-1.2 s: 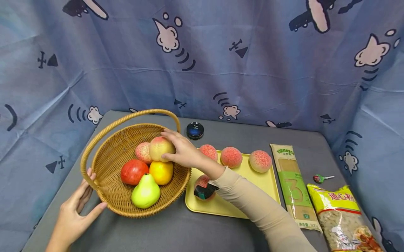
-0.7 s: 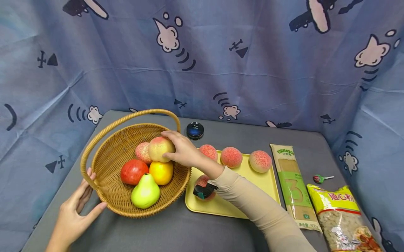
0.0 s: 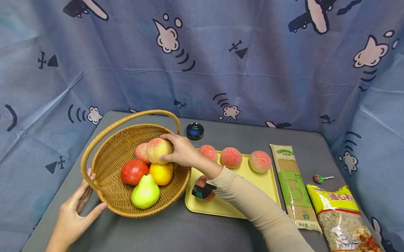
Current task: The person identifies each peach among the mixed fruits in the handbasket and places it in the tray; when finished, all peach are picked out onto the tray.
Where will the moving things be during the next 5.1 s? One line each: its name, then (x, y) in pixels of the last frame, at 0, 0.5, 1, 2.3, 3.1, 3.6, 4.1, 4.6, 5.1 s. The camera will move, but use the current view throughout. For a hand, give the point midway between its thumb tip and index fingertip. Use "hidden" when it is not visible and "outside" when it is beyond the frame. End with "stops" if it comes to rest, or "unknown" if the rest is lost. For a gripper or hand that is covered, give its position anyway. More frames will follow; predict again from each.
yellowish peach with pink blush: (159, 150) (160, 150) (185, 150) (234, 188) (228, 193) stops
right hand: (167, 147) (170, 148) (198, 150) (245, 190) (246, 184) (223, 172) (176, 149) (147, 136) (144, 141)

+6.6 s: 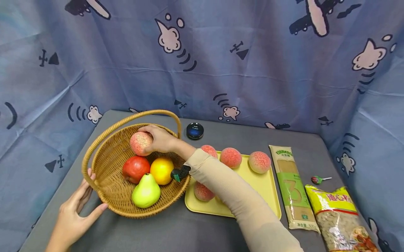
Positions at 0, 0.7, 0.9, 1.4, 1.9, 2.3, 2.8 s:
speckled pink peach: (141, 143) (151, 147) (169, 150) (223, 166) (264, 184) (266, 194) hidden
right hand: (147, 140) (158, 145) (177, 149) (232, 166) (272, 183) (275, 192) unknown

